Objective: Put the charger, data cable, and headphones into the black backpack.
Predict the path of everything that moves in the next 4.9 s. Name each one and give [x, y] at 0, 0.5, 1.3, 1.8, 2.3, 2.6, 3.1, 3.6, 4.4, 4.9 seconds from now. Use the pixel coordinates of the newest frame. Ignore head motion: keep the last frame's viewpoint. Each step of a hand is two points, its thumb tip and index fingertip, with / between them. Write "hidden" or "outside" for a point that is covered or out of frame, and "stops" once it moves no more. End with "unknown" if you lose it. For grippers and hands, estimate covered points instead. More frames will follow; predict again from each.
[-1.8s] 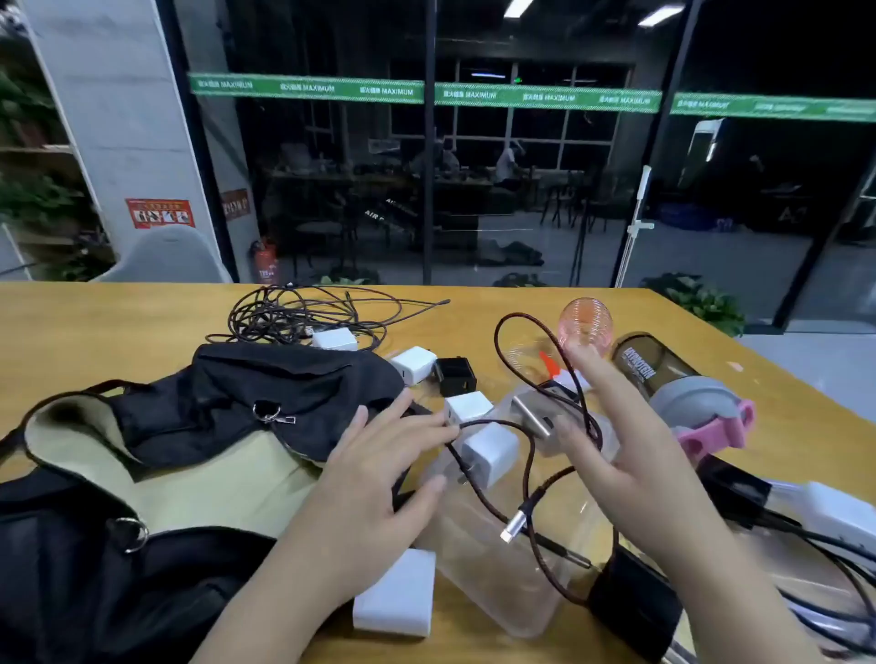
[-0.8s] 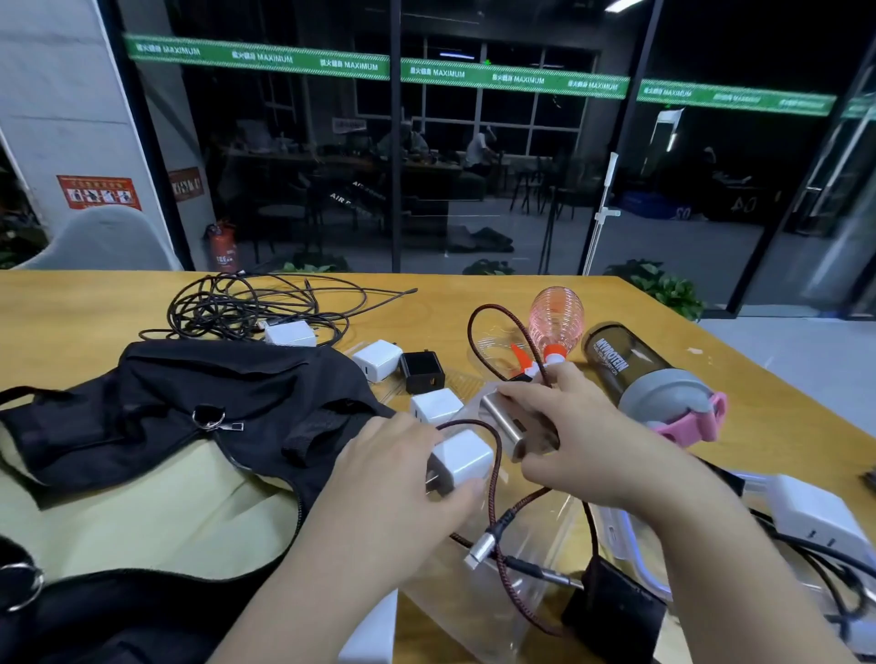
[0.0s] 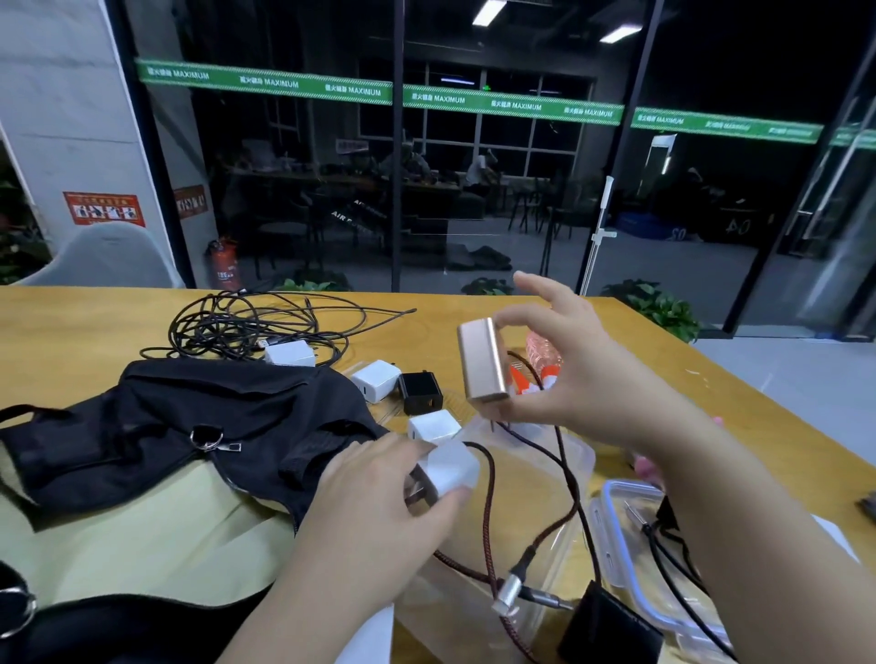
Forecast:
small white charger: [446, 470] [319, 432] [146, 513] [122, 508] [146, 474] stops
gold charger: [483, 360] [412, 384] [181, 529] [235, 484] [238, 472] stops
flat white charger: [372, 641] [372, 641] [372, 641] [372, 641] [372, 641] [372, 641] [372, 641] [372, 641] [340, 648] outside
large black charger: [609, 631] [609, 631] [609, 631] [609, 631] [609, 631] [609, 631] [609, 631] [609, 631] [630, 662] [677, 647]
left hand: [471, 483]/[452, 459] [335, 450]/[333, 406] [125, 508]/[145, 482] [73, 523]/[106, 500] [137, 509]/[172, 466] [162, 524]/[201, 491] [325, 646]/[340, 576] outside/[380, 574] outside/[357, 644] outside/[356, 652]
right hand: [472, 419]/[470, 328] [400, 444]/[389, 346] [142, 584]/[182, 539] [247, 496]/[240, 474] [217, 533]/[245, 520] [178, 547]/[181, 456] [364, 579]/[357, 481] [631, 663]/[634, 588] outside/[614, 578] [639, 654]/[671, 577]

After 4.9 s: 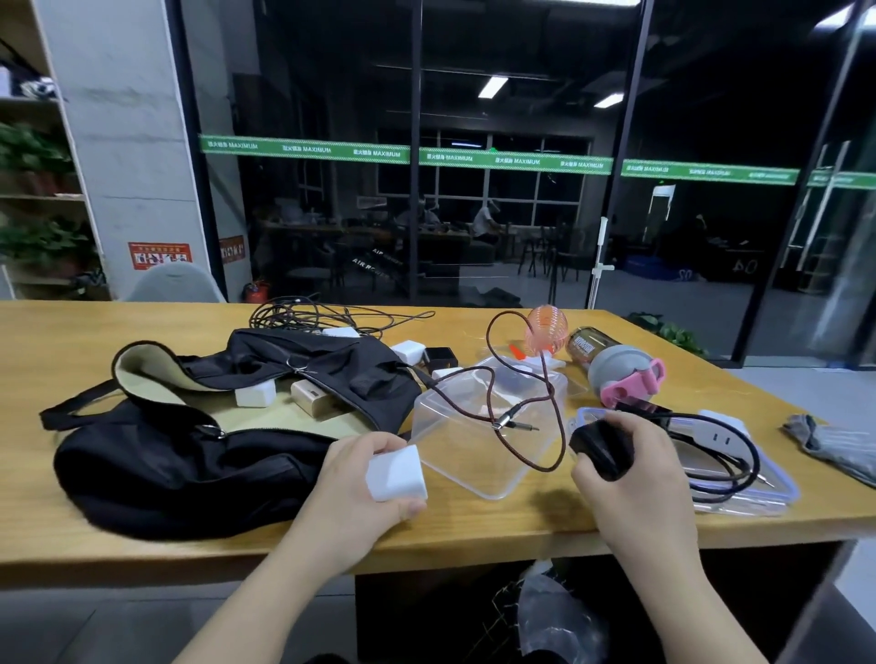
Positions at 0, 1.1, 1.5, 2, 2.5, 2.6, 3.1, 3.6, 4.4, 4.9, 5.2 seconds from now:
flat white charger: [396, 475] [268, 423] [279, 408] [276, 395] [272, 383] stops
large black charger: [602, 448] [302, 402] [311, 399] [302, 397] hidden hidden hidden hidden hidden hidden hidden
left hand: [422, 501]/[409, 446] [266, 426]/[265, 397] [246, 409]/[262, 383] [275, 397]/[284, 389] [288, 404]/[293, 380] [291, 415]/[299, 367] [310, 356]/[327, 330] [471, 345]/[486, 277] [658, 385]/[677, 351] [650, 389]/[637, 372] [676, 421]/[650, 377]
right hand: [582, 460]/[600, 412] [282, 413]/[320, 391] [306, 395]/[322, 380] [308, 399]/[310, 404] [307, 423]/[312, 395] [305, 420]/[310, 389] [318, 377]/[326, 327] [493, 352]/[494, 283] [764, 418]/[758, 382] [752, 445]/[738, 415] [717, 426]/[729, 396]

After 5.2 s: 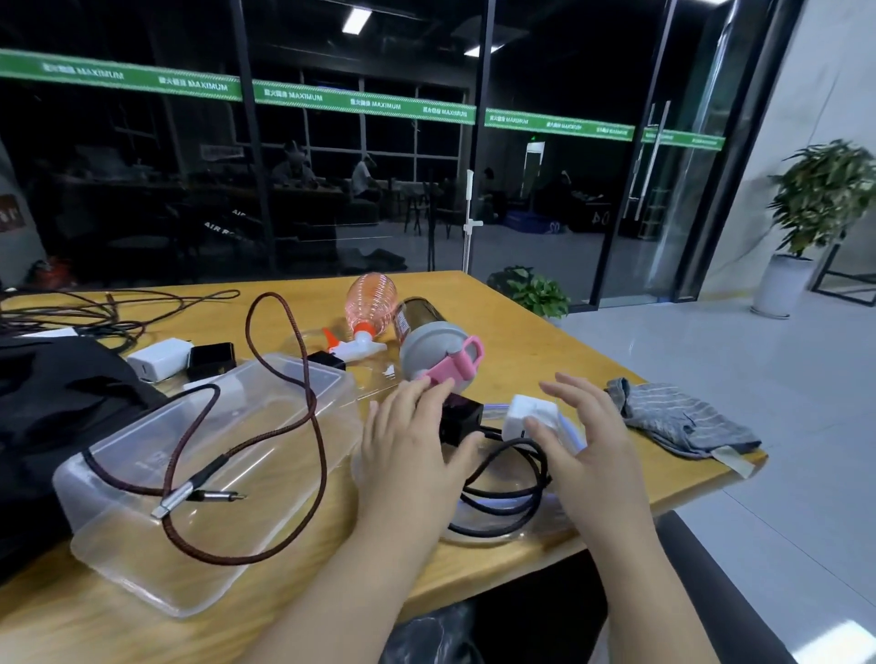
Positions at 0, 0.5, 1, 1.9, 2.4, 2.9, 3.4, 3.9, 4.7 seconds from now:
glossy black charger: [460, 418] [453, 416] [444, 378] [387, 371] [14, 363] outside outside outside outside
large white charger: [530, 422] [530, 425] [551, 412] [510, 359] [276, 337] outside outside outside outside
left hand: [478, 423]/[451, 367] [466, 426]/[439, 381] [459, 405]/[429, 354] [423, 433]/[363, 352] [62, 425]/outside outside outside outside outside
right hand: [523, 422]/[532, 385] [497, 448]/[520, 391] [517, 429]/[559, 392] [462, 390]/[518, 331] [213, 396]/[282, 273] outside outside outside outside

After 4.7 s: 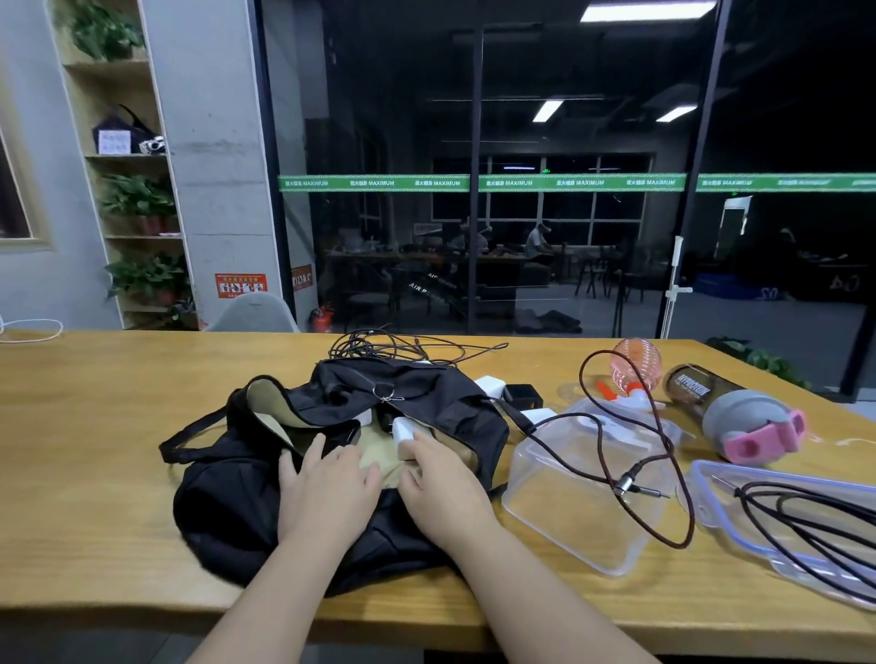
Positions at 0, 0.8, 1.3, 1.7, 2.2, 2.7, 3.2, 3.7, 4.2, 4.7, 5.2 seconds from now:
red braided cable: [619, 452] [619, 452] [619, 452] [619, 452] [635, 445] [629, 429] [612, 400] [490, 313] [316, 297] [359, 358] [378, 386]
coiled black cable: [810, 534] [810, 534] [810, 534] [810, 534] [848, 533] [797, 526] [757, 441] [623, 345] [438, 322] [399, 398] [401, 457]
left hand: [368, 454]/[363, 452] [623, 432]/[602, 386] [727, 578]/[683, 425] [683, 528]/[660, 437] [679, 508]/[669, 472] [656, 498]/[663, 498] [649, 449]/[663, 451] [508, 356]/[525, 358] [334, 347]/[351, 342] [358, 359]/[357, 354] [391, 347]/[381, 328]
right hand: [412, 469]/[409, 475] [636, 396]/[638, 362] [811, 433]/[796, 421] [739, 501]/[785, 443] [722, 512]/[773, 463] [744, 493]/[771, 486] [816, 452]/[786, 432] [663, 381]/[658, 343] [424, 296]/[434, 288] [403, 338]/[400, 353] [396, 418]/[431, 416]

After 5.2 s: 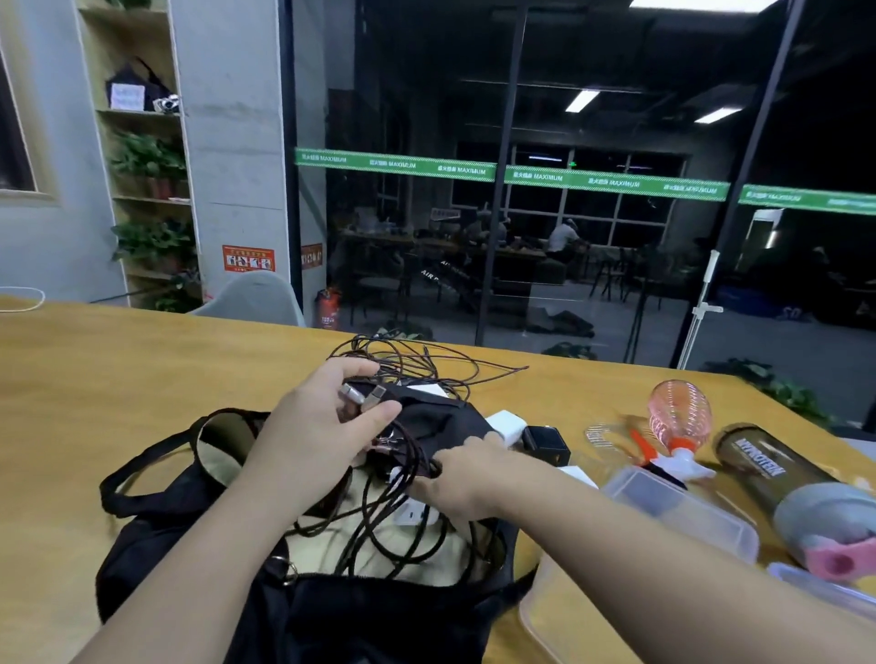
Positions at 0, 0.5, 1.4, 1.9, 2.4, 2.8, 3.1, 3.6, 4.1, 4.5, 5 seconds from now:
red braided cable: [376, 438] [377, 432] [367, 479] hidden hidden hidden hidden hidden hidden hidden hidden
coiled black cable: [397, 518] [380, 515] [361, 536] [386, 508] [406, 485] [416, 479] [421, 468] [405, 464] [391, 506] hidden hidden
square white charger: [576, 476] [576, 476] [576, 476] [576, 476] [576, 476] [576, 476] [576, 476] [576, 476] [576, 476] [576, 476] [575, 499]
black backpack: [322, 541] [322, 541] [317, 519] [325, 506] [321, 515] [321, 521] [321, 519] [316, 519] [312, 513] [323, 513] [323, 513]
left hand: [397, 400]/[386, 373] [399, 445]/[402, 412] [355, 482]/[389, 451] [392, 495]/[420, 453] [398, 497]/[422, 460] [408, 518]/[417, 449] [361, 553]/[390, 495] [405, 486]/[403, 445] [426, 467]/[412, 454] [523, 414]/[516, 404] [510, 425]/[525, 412]
right hand: [395, 480]/[438, 469] [384, 513]/[405, 500] [447, 470]/[462, 476] [462, 375]/[471, 396] [463, 406]/[474, 424] [460, 433]/[470, 441] [459, 437]/[471, 445] [461, 439]/[477, 448] [482, 424]/[492, 458] [550, 434]/[561, 426] [548, 495]/[547, 470]

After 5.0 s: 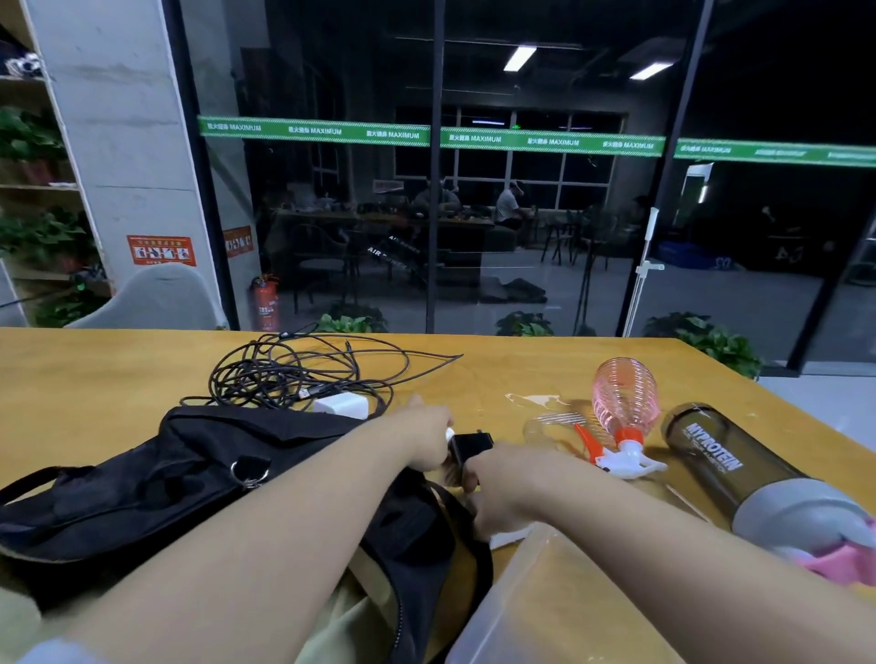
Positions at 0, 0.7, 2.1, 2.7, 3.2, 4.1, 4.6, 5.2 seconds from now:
white charger: [448, 437] [437, 405] [191, 600] [208, 548] [208, 548] [208, 548] hidden hidden
square white charger: [506, 531] [484, 488] [253, 657] outside [260, 632] hidden hidden hidden
left hand: [430, 440]/[451, 418] [433, 416]/[436, 387] [193, 649]/[190, 599] [178, 625]/[214, 591] [208, 623]/[219, 550] [407, 538]/[418, 488] [483, 446]/[461, 410] [500, 473]/[470, 435]
right hand: [475, 530]/[476, 491] [478, 512]/[465, 465] outside/[219, 596] outside/[232, 646] [321, 574]/[329, 573] [434, 515]/[429, 506] [563, 443]/[544, 414] [605, 498]/[549, 470]

